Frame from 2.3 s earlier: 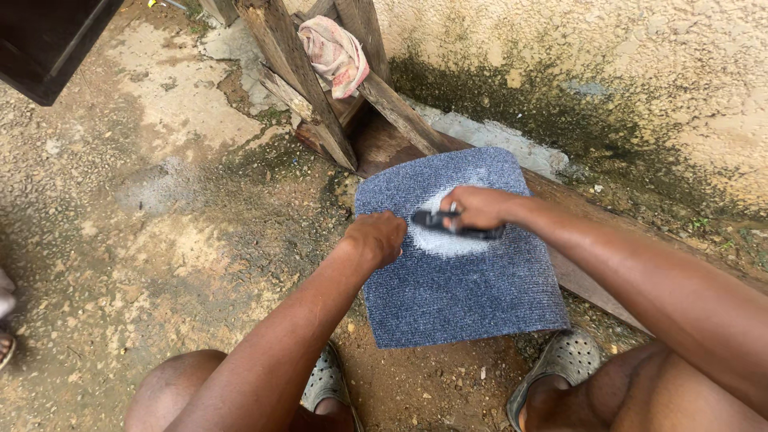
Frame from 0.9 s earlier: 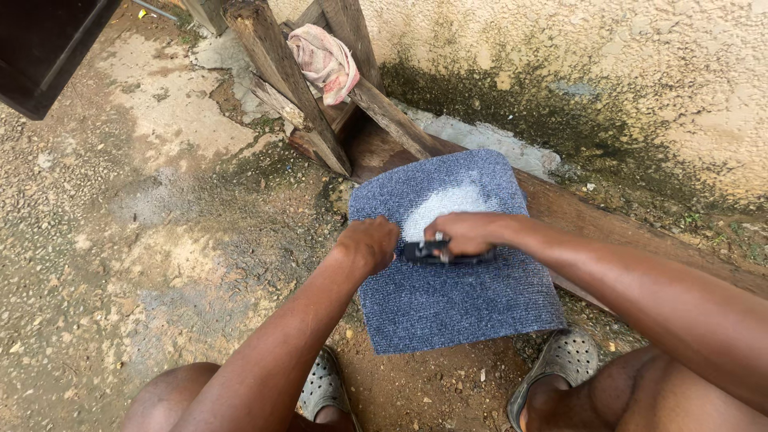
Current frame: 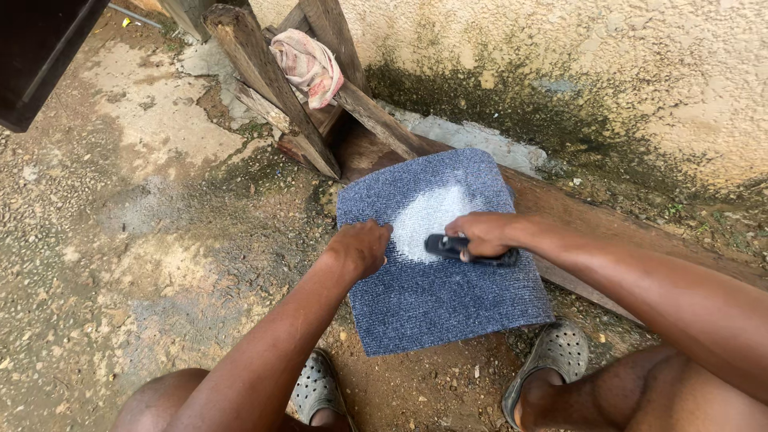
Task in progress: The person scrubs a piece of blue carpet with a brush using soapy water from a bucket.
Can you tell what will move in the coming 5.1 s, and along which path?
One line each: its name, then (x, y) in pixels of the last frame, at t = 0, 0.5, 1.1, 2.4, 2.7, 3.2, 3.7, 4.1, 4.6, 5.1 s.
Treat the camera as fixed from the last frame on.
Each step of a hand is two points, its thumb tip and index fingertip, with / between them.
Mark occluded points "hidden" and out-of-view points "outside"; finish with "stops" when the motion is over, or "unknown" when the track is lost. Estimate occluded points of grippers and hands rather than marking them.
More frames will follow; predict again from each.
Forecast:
black scrub brush: (472, 251) (490, 238) (481, 232) (453, 229) (451, 192) (452, 202) (454, 231) (449, 256) (466, 253) (472, 268)
left hand: (373, 246)/(378, 241) (381, 245)/(389, 242) (383, 252)/(383, 246) (379, 250)/(379, 243) (381, 246)/(383, 244) (376, 252)/(373, 254) (376, 251)/(370, 255) (378, 256)/(374, 253) (383, 252)/(380, 248) (383, 247)/(385, 246)
right hand: (463, 256)/(457, 248) (485, 239)/(479, 238) (474, 231)/(475, 229) (442, 229)/(452, 231) (442, 196)/(451, 198) (439, 206)/(453, 208) (445, 243)/(459, 233) (431, 261)/(452, 256) (449, 266)/(468, 263) (450, 276)/(468, 273)

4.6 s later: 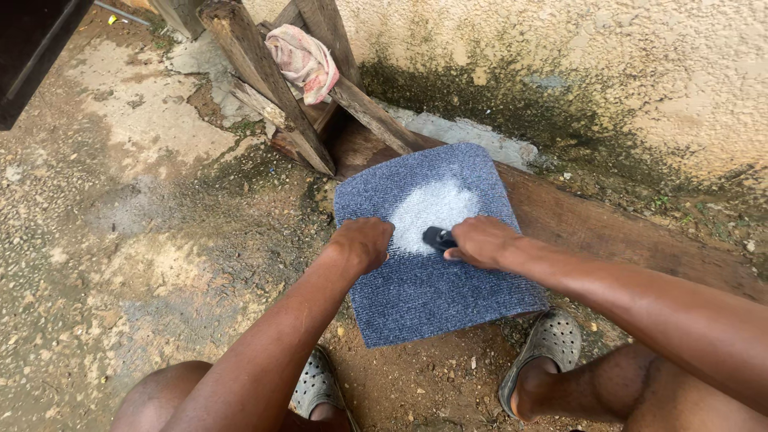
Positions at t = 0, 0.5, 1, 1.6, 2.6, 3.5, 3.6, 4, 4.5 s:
black scrub brush: (463, 248) (470, 263) (459, 258) (445, 244) (428, 240) (430, 250) (442, 216) (452, 241) (475, 234)
left hand: (381, 248)/(378, 243) (381, 242)/(383, 241) (377, 245)/(378, 242) (372, 249)/(373, 249) (373, 250)/(371, 236) (374, 253)/(369, 254) (379, 251)/(367, 254) (374, 251)/(367, 253) (374, 245)/(367, 246)
right hand: (447, 261)/(465, 258) (448, 271)/(466, 268) (442, 257)/(458, 251) (430, 245)/(444, 244) (416, 243)/(431, 244) (412, 252)/(432, 250) (425, 222)/(445, 226) (433, 244)/(452, 243) (454, 234)/(476, 235)

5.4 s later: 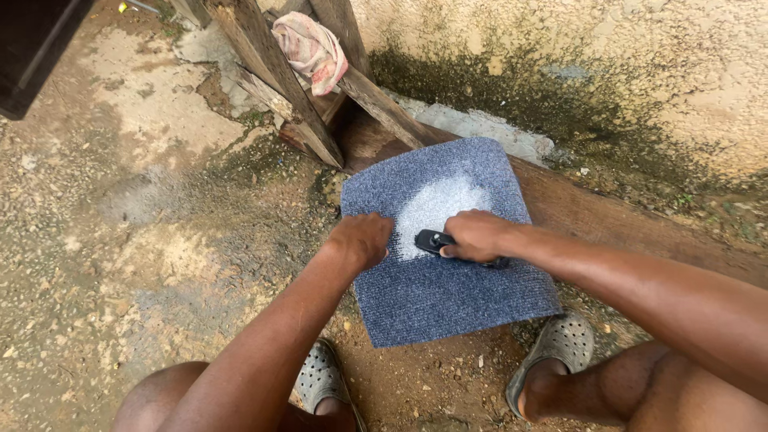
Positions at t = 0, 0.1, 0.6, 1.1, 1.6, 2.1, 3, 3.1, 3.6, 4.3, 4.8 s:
black scrub brush: (461, 250) (465, 236) (453, 253) (469, 216) (455, 229) (454, 236) (473, 217) (460, 246) (462, 255) (465, 218) (458, 229)
left hand: (380, 245)/(376, 240) (387, 251)/(379, 238) (377, 242)/(376, 243) (379, 242)/(377, 238) (379, 237)/(380, 234) (376, 239)/(383, 225) (379, 245)/(377, 227) (379, 245)/(377, 227) (377, 245)/(375, 226) (383, 246)/(382, 226) (377, 241)/(382, 226)
right hand: (447, 254)/(463, 252) (452, 244)/(468, 239) (438, 244)/(456, 250) (473, 216)/(464, 208) (451, 225)/(440, 206) (446, 232)/(436, 216) (465, 222)/(454, 200) (442, 257)/(430, 233) (448, 268)/(436, 248) (457, 228)/(445, 204) (450, 234)/(436, 222)

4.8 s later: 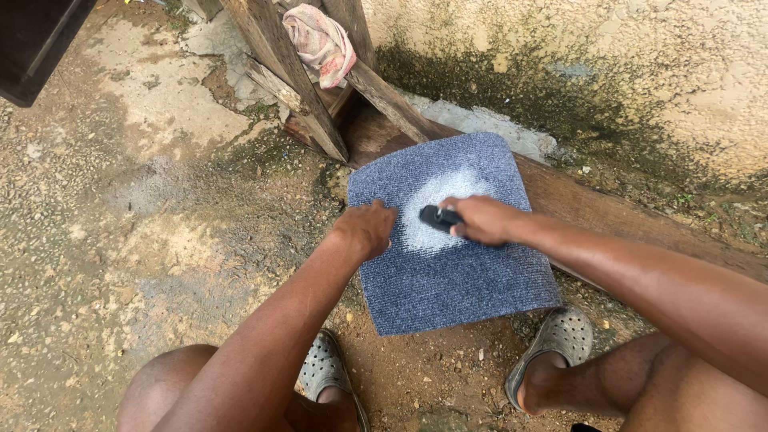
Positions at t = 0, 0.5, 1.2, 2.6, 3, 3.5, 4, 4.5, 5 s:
black scrub brush: (462, 226) (476, 202) (495, 205) (463, 235) (477, 212) (479, 214) (474, 215) (478, 198) (456, 223)
left hand: (381, 235)/(387, 221) (390, 247)/(385, 225) (385, 240)/(388, 224) (388, 235)/(391, 223) (385, 241)/(385, 235) (386, 240)/(386, 237) (383, 236)/(391, 224) (384, 249)/(381, 241) (378, 252)/(376, 250)
right hand: (455, 230)/(440, 219) (467, 205)/(463, 190) (489, 207)/(493, 190) (447, 240)/(454, 231) (470, 220)/(482, 220) (482, 231)/(476, 211) (475, 230)/(469, 219) (467, 216)/(471, 206) (451, 237)/(452, 221)

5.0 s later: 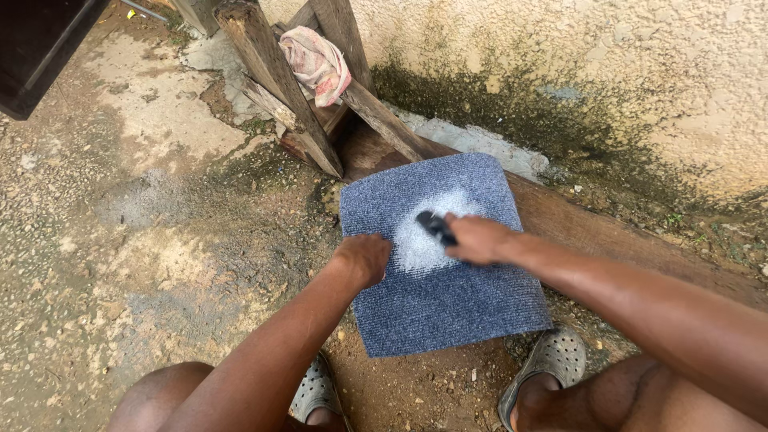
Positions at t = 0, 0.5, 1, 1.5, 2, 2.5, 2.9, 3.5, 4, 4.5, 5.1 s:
black scrub brush: (452, 238) (463, 232) (447, 253) (439, 266) (424, 271) (430, 269) (446, 239) (425, 256) (424, 254) (434, 242) (458, 211)
left hand: (375, 265)/(373, 263) (374, 266)/(372, 263) (374, 264)/(371, 264) (374, 264)/(376, 261) (380, 254)/(375, 254) (389, 248)/(387, 247) (386, 244)/(388, 246) (367, 255)/(364, 253) (361, 259)/(355, 262) (366, 258)/(360, 257) (373, 254)/(373, 244)
right hand: (448, 251)/(448, 235) (466, 246)/(459, 218) (451, 263)/(443, 234) (445, 279)/(436, 262) (431, 285)/(422, 263) (434, 289)/(431, 265) (449, 255)/(446, 233) (433, 276)/(426, 256) (428, 273)/(419, 255) (433, 259)/(427, 229) (451, 229)/(450, 208)

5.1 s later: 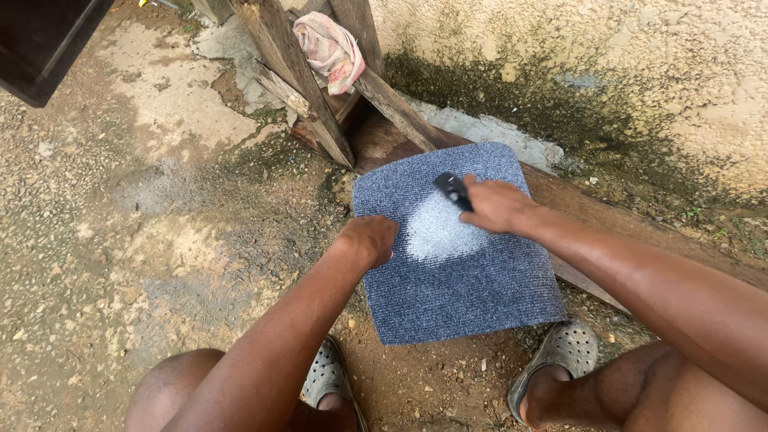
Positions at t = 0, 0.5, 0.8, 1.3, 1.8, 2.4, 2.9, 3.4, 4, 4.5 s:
black scrub brush: (469, 204) (480, 197) (464, 248) (471, 235) (471, 237) (500, 205) (504, 193) (490, 207) (473, 228) (458, 241)
right hand: (462, 223)/(461, 202) (473, 216)/(475, 197) (466, 262)/(461, 246) (472, 253)/(468, 237) (473, 256)/(470, 242) (485, 225)/(494, 216) (484, 205)/(497, 200) (474, 213)/(490, 210) (465, 231)/(477, 229) (449, 243)/(464, 239)

